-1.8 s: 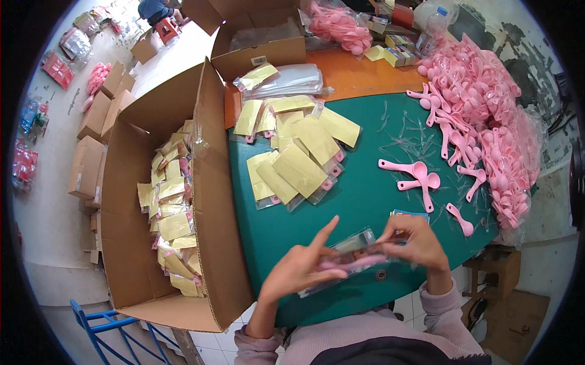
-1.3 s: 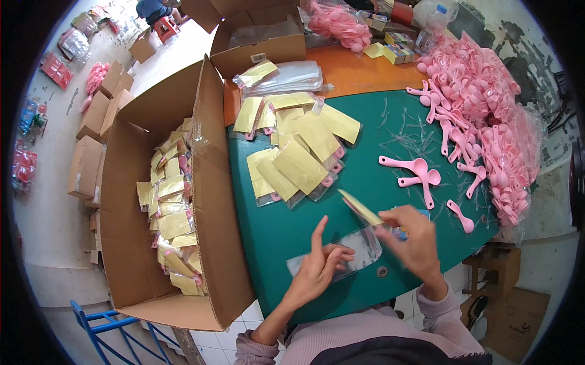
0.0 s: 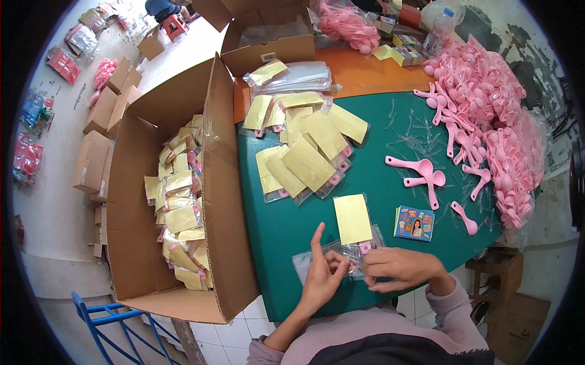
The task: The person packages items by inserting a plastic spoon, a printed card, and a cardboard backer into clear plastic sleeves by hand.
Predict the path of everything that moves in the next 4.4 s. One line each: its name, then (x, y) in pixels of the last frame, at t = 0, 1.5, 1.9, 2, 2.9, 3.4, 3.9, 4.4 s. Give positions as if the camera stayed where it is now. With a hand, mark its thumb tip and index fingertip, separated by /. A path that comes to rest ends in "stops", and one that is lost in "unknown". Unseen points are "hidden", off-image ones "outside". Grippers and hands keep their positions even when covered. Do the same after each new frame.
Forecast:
clear sleeve packed with yellow-backed card and pink spoon: (354, 224) (348, 228) (347, 230) (348, 230) (321, 140) stops
pink plastic spoon: (430, 182) (430, 182) (430, 182) (430, 182) (427, 183) (422, 221) (394, 225) (371, 245)
left hand: (346, 262)/(321, 226) (342, 258)/(337, 256) (340, 259)/(337, 248) (342, 261)/(339, 244) (352, 243)/(355, 233) (351, 242)/(347, 237) (351, 244)/(348, 231) (355, 245)/(358, 248)
right hand: (373, 289)/(371, 281) (366, 243)/(370, 241) (366, 245)/(366, 233) (367, 246)/(367, 231) (439, 199)/(445, 197) (450, 205)/(453, 200) (427, 216)/(433, 207) (398, 227)/(403, 215)

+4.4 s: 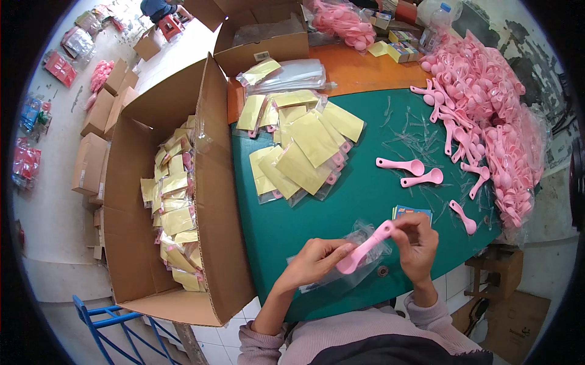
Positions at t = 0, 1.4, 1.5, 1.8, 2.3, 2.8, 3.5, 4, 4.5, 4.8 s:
pink plastic spoon: (366, 247) hidden hidden (360, 261) (365, 253) (363, 231) (360, 235) (359, 237) (367, 246) (367, 252)
clear plastic sleeve: (347, 263) (354, 260) (357, 262) (357, 257) (362, 249) (356, 214) (352, 217) (353, 219) (356, 232) (353, 231)
printed card with yellow back: (412, 218) (383, 255) (374, 258) (360, 254) (356, 242) (355, 202) (352, 208) (353, 207) (353, 220) (352, 225)
left hand: (350, 246)/(353, 248) (357, 252)/(358, 249) (361, 255)/(363, 250) (364, 256)/(356, 223) (342, 248)/(334, 209) (334, 256)/(328, 228) (337, 253)/(328, 223) (340, 247)/(350, 242) (340, 269)/(345, 259) (344, 264)/(341, 259)
right hand: (393, 228)/(398, 216) (398, 246)/(391, 238) (392, 250)/(385, 243) (367, 257)/(375, 249) (390, 243)/(392, 237) (354, 268)/(354, 253) (347, 269)/(352, 263) (448, 160)/(452, 153) (371, 259)/(375, 252) (372, 258)/(373, 257)

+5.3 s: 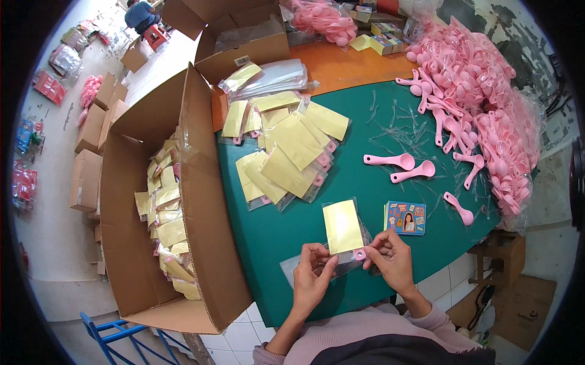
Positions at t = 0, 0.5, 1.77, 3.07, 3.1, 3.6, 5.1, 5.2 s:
pink plastic spoon: (358, 254) (326, 174) hidden hidden hidden hidden hidden hidden
clear plastic sleeve: (344, 233) (307, 154) (293, 162) stops
printed card with yellow back: (343, 226) (304, 149) (292, 159) stops
pink plastic spoon: (389, 161) (389, 161) (411, 136) (365, 240) (365, 239) (362, 248) (341, 269) (344, 268)
clear plastic sleeve: hidden (328, 260) (341, 256) (333, 273) (331, 275) (338, 274) (346, 267) (348, 267)
printed card with yellow back: (405, 218) (405, 218) (405, 218) (405, 218) (405, 218) (405, 218) (381, 260) (378, 263)
left hand: (334, 257)/(328, 252) (303, 196)/(294, 169) (340, 247)/(343, 233) (330, 250)/(326, 236) (331, 250)/(327, 236) (338, 250)/(343, 238) (337, 253)/(350, 244) (340, 252)/(352, 247)
right hand: (367, 250)/(371, 244) (344, 190)/(341, 152) (411, 142)/(409, 136) (392, 223)/(398, 208) (391, 223)/(397, 209) (381, 227)/(390, 207) (401, 241)/(395, 235) (403, 244)/(393, 238)

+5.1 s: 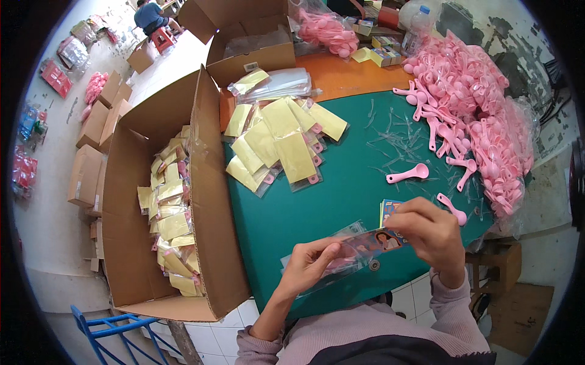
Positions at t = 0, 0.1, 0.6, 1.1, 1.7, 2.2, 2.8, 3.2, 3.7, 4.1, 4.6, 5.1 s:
pink plastic spoon: (340, 259) (343, 259) (357, 263) (346, 254) (347, 268) (333, 250) (330, 240) (331, 246) (341, 241) (339, 247) stops
clear plastic sleeve: (346, 255) (347, 255) (356, 258) (349, 247) (328, 254) (319, 235) (317, 225) (317, 230) (325, 227) (322, 233) (318, 232) (315, 232)
printed card with yellow back: (379, 241) (376, 244) (365, 252) (346, 241) (320, 247) (315, 225) (314, 216) (315, 220) (321, 216) (318, 224) (315, 226) (313, 227)
left hand: (336, 245)/(349, 239) (339, 245)/(350, 241) (356, 250)/(365, 237) (325, 269)/(322, 223) (307, 260)/(300, 240) (317, 263)/(292, 235) (303, 269)/(294, 246) (313, 265)/(309, 239) (319, 261)/(330, 253) (321, 271)/(318, 257) (321, 261)/(315, 255) (317, 263)/(307, 241)
right hand: (397, 231)/(391, 222) (398, 233)/(390, 226) (384, 245)/(378, 235) (373, 241)/(382, 232) (345, 273)/(336, 253) (337, 251)/(328, 234) (320, 280)/(319, 269) (332, 291)/(330, 284) (392, 227)/(397, 198) (344, 258)/(346, 252) (341, 242)/(347, 240) (338, 245)/(335, 227)

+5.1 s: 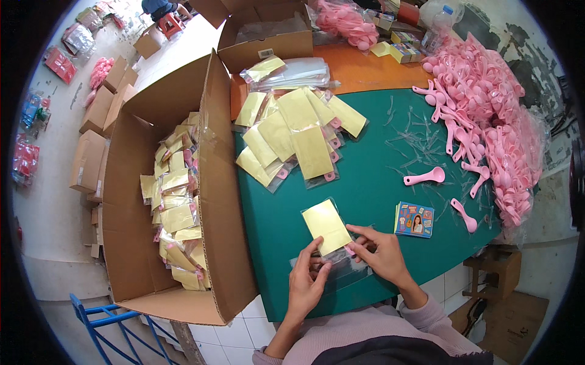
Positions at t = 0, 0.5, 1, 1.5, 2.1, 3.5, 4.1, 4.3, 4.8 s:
pink plastic spoon: (350, 249) (333, 144) stops
clear plastic sleeve: (329, 232) (307, 131) stops
printed card with yellow back: (326, 226) (304, 128) stops
pink plastic spoon: (425, 177) (418, 180) (432, 175) (397, 241) (387, 247) (349, 266) (335, 266) (336, 265) (349, 263)
clear plastic sleeve: hidden (349, 257) (349, 263) (348, 258) (343, 275) (350, 262) (344, 258) (345, 257) (356, 257)
printed card with yellow back: (415, 220) (415, 220) (415, 220) (415, 220) (415, 220) (415, 220) (414, 219) (418, 212) (388, 251)
left hand: (328, 263)/(319, 240) (345, 261)/(342, 246) (343, 253)/(342, 244) (352, 260)/(353, 241) (342, 255)/(340, 247) (351, 250)/(362, 247) (336, 235)/(351, 234) (339, 237)/(354, 236) (352, 249)/(358, 246)
right hand: (351, 246)/(349, 227) (422, 180)/(417, 172) (435, 177)/(433, 167) (409, 232)/(407, 224) (395, 239)/(396, 230) (374, 281)/(370, 246) (425, 217)/(431, 206) (433, 209)/(435, 200) (413, 244)/(399, 232)

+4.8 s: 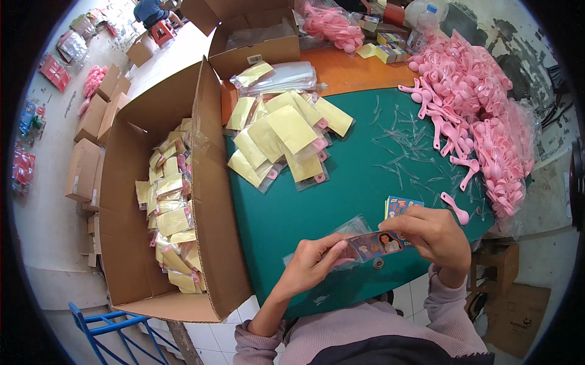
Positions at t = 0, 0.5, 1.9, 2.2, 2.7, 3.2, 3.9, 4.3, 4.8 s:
pink plastic spoon: (340, 259) (356, 260) (340, 232) (338, 238) (337, 242) (342, 245) (343, 248) (342, 233) (289, 191)
clear plastic sleeve: (347, 253) (355, 256) (327, 217) (326, 221) (325, 224) (328, 229) (325, 230) (315, 216) (269, 179)
printed card with yellow back: (377, 244) (360, 250) (325, 208) (324, 212) (323, 215) (326, 220) (324, 225) (312, 211) (267, 176)
left hand: (342, 245)/(349, 243) (359, 255)/(352, 214) (312, 260)/(305, 240) (317, 260)/(307, 237) (320, 257)/(328, 250) (325, 267)/(321, 249) (322, 261)/(315, 255) (320, 263)/(306, 238) outside
right hand: (402, 236)/(387, 224) (362, 251)/(366, 242) (333, 272)/(334, 262) (329, 275)/(331, 268) (418, 167)/(417, 151) (351, 257)/(352, 249) (351, 244)/(350, 241) (351, 229)/(343, 209) (401, 136)/(398, 128)

